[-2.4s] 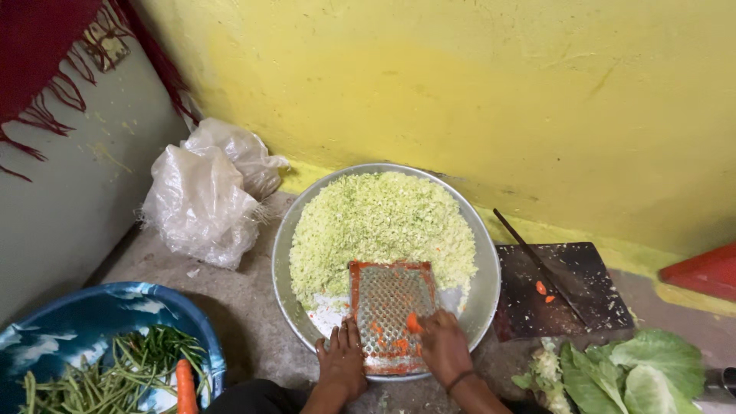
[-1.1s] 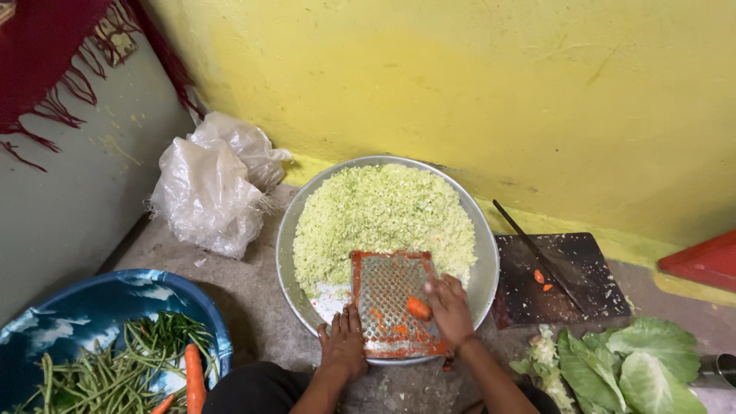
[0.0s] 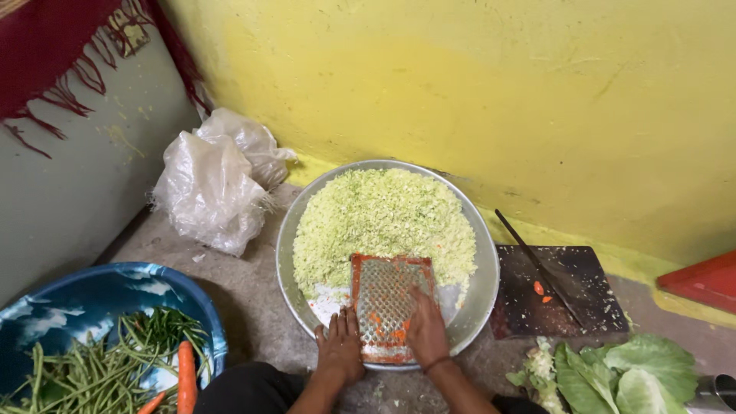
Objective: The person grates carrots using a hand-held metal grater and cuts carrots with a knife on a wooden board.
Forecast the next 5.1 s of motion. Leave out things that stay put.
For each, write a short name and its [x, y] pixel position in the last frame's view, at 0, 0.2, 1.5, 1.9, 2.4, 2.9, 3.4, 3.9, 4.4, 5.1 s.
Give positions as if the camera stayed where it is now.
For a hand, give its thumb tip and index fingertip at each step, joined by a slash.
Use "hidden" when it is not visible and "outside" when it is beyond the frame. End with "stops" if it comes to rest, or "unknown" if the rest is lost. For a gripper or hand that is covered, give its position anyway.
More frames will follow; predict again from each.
right hand: [417, 305]/[410, 281] [416, 303]/[409, 273] [413, 284]/[410, 254] [418, 313]/[411, 275] [411, 317]/[407, 277] [409, 322]/[401, 279] [418, 311]/[417, 276] [431, 324]/[428, 308] [400, 304]/[411, 278] [404, 288]/[396, 262]

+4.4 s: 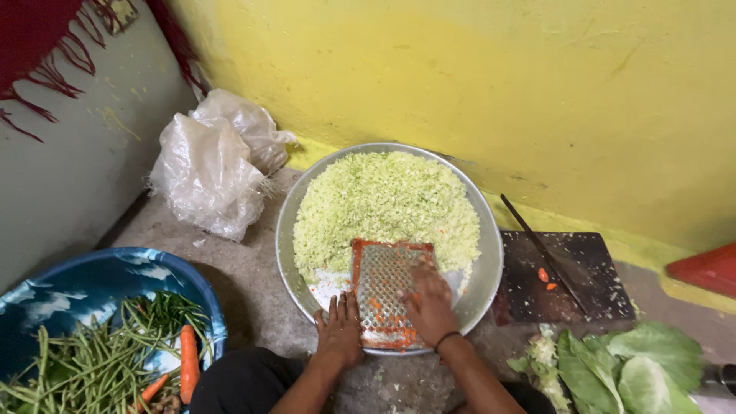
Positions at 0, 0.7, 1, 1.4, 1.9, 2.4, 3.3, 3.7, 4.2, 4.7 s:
right hand: [403, 294]/[414, 267] [407, 277]/[399, 250] [414, 314]/[396, 284] [405, 277]/[395, 243] [411, 264]/[406, 229] [404, 309]/[408, 277] [399, 268]/[395, 243] [420, 270]/[415, 263] [412, 315]/[422, 292] [403, 279]/[410, 255]

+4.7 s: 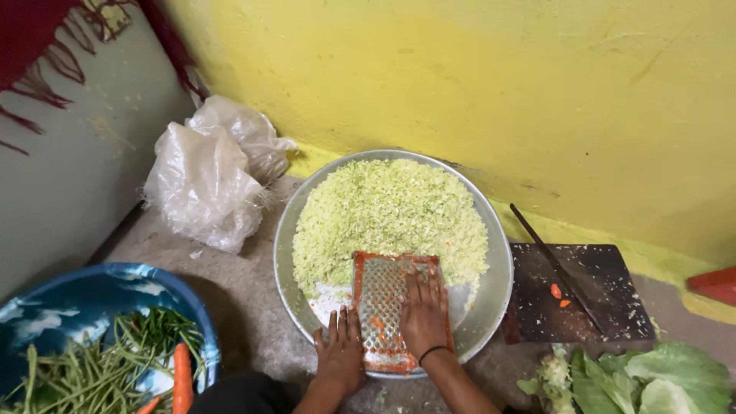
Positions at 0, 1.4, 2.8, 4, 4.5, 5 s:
right hand: [404, 299]/[411, 273] [416, 314]/[411, 284] [409, 292]/[412, 263] [407, 289]/[419, 260] [415, 316]/[406, 285] [403, 274]/[408, 246]

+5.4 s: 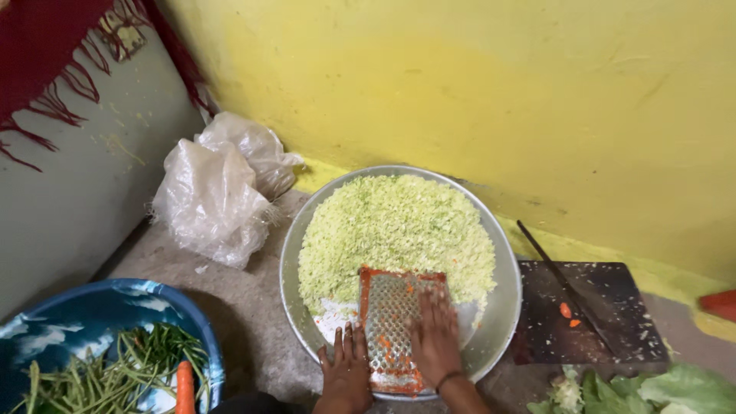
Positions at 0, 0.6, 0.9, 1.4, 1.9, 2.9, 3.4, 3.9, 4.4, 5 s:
left hand: [368, 379]/[354, 325] [365, 380]/[353, 328] [363, 374]/[351, 325] [367, 379]/[355, 325] [364, 379]/[353, 325] [370, 378]/[357, 324] [370, 369]/[357, 317] [369, 357]/[356, 325] [369, 370]/[356, 324] [367, 352]/[354, 312]
right hand: [413, 317]/[424, 289] [417, 329]/[418, 293] [395, 285]/[410, 259] [415, 332]/[423, 300] [396, 286]/[415, 265] [427, 305]/[420, 296] [406, 307]/[419, 287] [401, 277]/[416, 259] [401, 326]/[409, 297] [412, 282]/[418, 254]

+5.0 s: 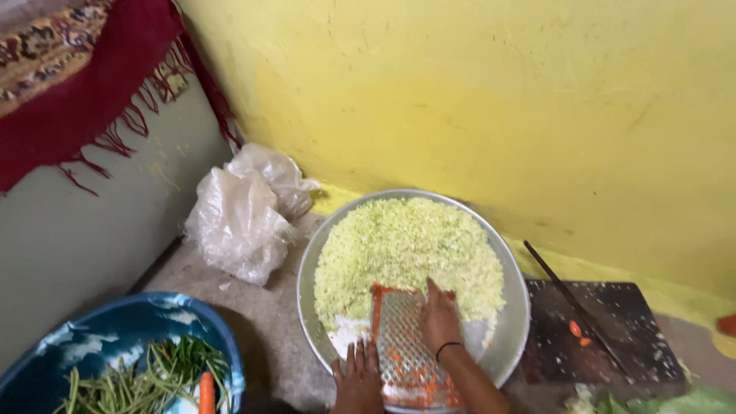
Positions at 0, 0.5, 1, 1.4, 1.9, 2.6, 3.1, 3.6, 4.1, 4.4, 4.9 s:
short carrot stub: hidden hidden [435, 356] hidden hidden hidden hidden outside stops
large whole carrot: [207, 394] [207, 394] [207, 394] [207, 394] [207, 394] [207, 394] [207, 394] [207, 394] [215, 394] [206, 389] [341, 334]
left hand: [380, 378]/[367, 336] [378, 409]/[367, 345] [376, 402]/[365, 341] [380, 390]/[367, 345] [377, 383]/[365, 345] [379, 393]/[366, 347] [380, 404]/[368, 344] [374, 402]/[362, 344] [210, 390]/[196, 390] [203, 407]/[189, 398] [328, 364]/[328, 332]
right hand: [424, 307]/[431, 280] [417, 309]/[416, 295] [434, 359]/[434, 342] [409, 327]/[425, 304] [420, 306]/[424, 281] [404, 298]/[425, 277] [428, 338]/[424, 328] [512, 392]/[518, 377] [421, 385]/[421, 368] [418, 393]/[416, 373] [381, 401]/[387, 354]

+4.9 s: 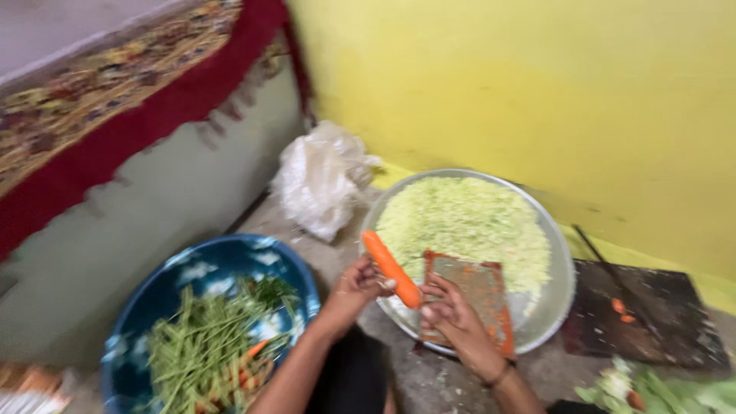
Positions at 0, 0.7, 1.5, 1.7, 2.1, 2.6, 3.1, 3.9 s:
large whole carrot: [391, 269] [469, 317] [468, 260] [511, 269] [541, 282] [524, 277] [522, 285] [463, 330]
left hand: [387, 282]/[386, 260] [441, 352]/[414, 286] [446, 348]/[415, 281] [446, 350]/[416, 282] [448, 352]/[418, 282] [451, 351]/[419, 282] [450, 353]/[420, 284] [485, 306]/[487, 307]
right hand: [429, 316]/[433, 283] [470, 317]/[477, 300] [469, 260]/[474, 252] [520, 278]/[519, 258] [559, 304]/[575, 266] [562, 286]/[556, 264] [538, 305]/[555, 271] [558, 309]/[559, 302]

